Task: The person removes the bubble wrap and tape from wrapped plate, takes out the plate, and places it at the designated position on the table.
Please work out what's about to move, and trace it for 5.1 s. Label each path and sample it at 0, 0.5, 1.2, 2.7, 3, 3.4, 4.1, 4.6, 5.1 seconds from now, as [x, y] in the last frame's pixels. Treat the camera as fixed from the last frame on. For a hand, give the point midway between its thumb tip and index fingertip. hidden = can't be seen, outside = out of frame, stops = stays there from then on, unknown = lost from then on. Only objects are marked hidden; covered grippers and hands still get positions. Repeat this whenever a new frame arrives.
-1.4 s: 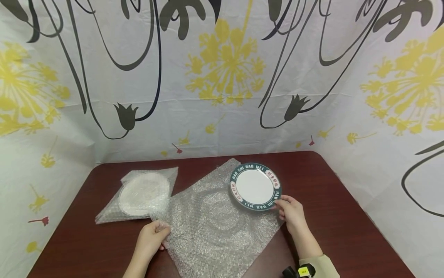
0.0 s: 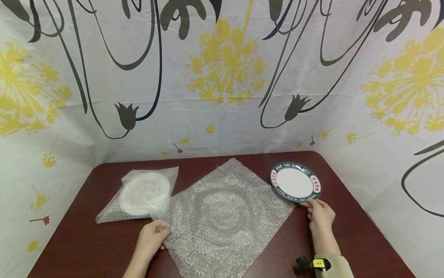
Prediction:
left hand: [174, 229] [174, 229] [174, 229] [169, 232] [167, 230] [144, 223] [121, 219] [115, 217] [112, 213]
right hand: [316, 199] [320, 200] [321, 203] [315, 199] [287, 191] [247, 182] [209, 174] [195, 175] [187, 179]

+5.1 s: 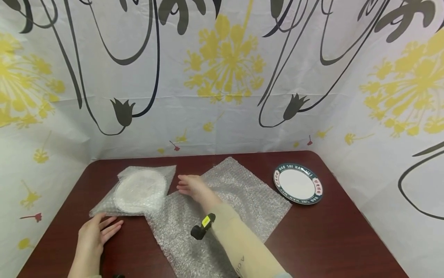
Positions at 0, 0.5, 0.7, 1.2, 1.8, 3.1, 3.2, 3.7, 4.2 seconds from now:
white plate with red characters: [139, 192] [141, 192] [141, 192] [140, 192] [137, 191] [155, 174] [158, 174] [172, 178] [189, 184]
clear bubble wrap sheet: [137, 194] [139, 193] [139, 193] [138, 193] [134, 192] [152, 177] [155, 176] [168, 179] [186, 186]
left hand: [106, 213] [107, 211] [106, 211] [113, 208] [112, 205] [133, 190] [136, 190] [149, 194] [167, 199]
right hand: [184, 178] [175, 181] [173, 182] [170, 186] [169, 183] [189, 170] [193, 170] [207, 176] [225, 184]

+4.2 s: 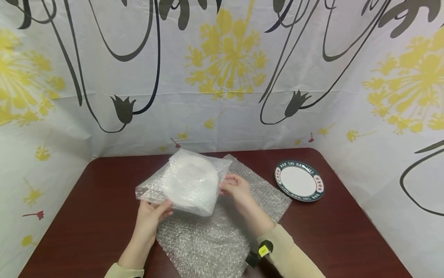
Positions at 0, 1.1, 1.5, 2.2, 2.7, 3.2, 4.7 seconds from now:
white plate with red characters: [190, 181] [217, 198] [221, 199] [223, 203] stops
clear bubble wrap sheet: [187, 183] [215, 199] [219, 201] [221, 205] stops
left hand: [168, 197] [196, 212] [200, 213] [203, 216] [198, 213] [194, 215] [202, 206]
right hand: [226, 182] [252, 199] [255, 202] [256, 207] [256, 209] [257, 209] [235, 196]

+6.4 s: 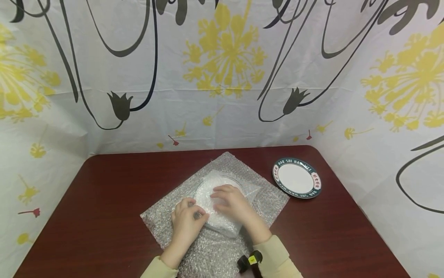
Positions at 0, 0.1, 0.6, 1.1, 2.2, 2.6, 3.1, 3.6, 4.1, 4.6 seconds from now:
right hand: [216, 201] [216, 201] [216, 201] [216, 199] [224, 194] [231, 191] [246, 183] [255, 180] [264, 179] [263, 180]

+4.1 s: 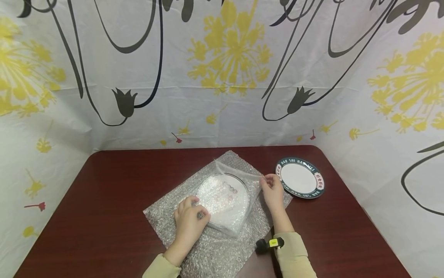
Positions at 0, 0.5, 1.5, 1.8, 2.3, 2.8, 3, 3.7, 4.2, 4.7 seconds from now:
left hand: [212, 217] [212, 217] [212, 212] [208, 205] [203, 202] [202, 202] [202, 201] [201, 196] [196, 193] [189, 199]
right hand: [267, 178] [265, 179] [264, 179] [264, 179] [264, 180] [265, 182] [266, 181] [268, 187] stops

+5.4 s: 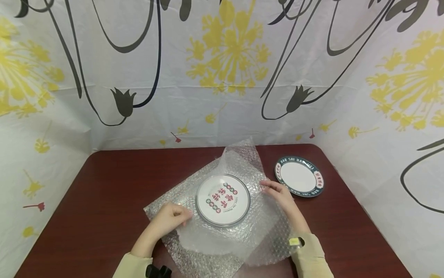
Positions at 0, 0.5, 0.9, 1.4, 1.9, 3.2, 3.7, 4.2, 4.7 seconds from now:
right hand: [267, 185] [270, 190] [274, 195] [272, 198] [273, 203] [272, 192] [270, 173] [257, 193] [253, 199]

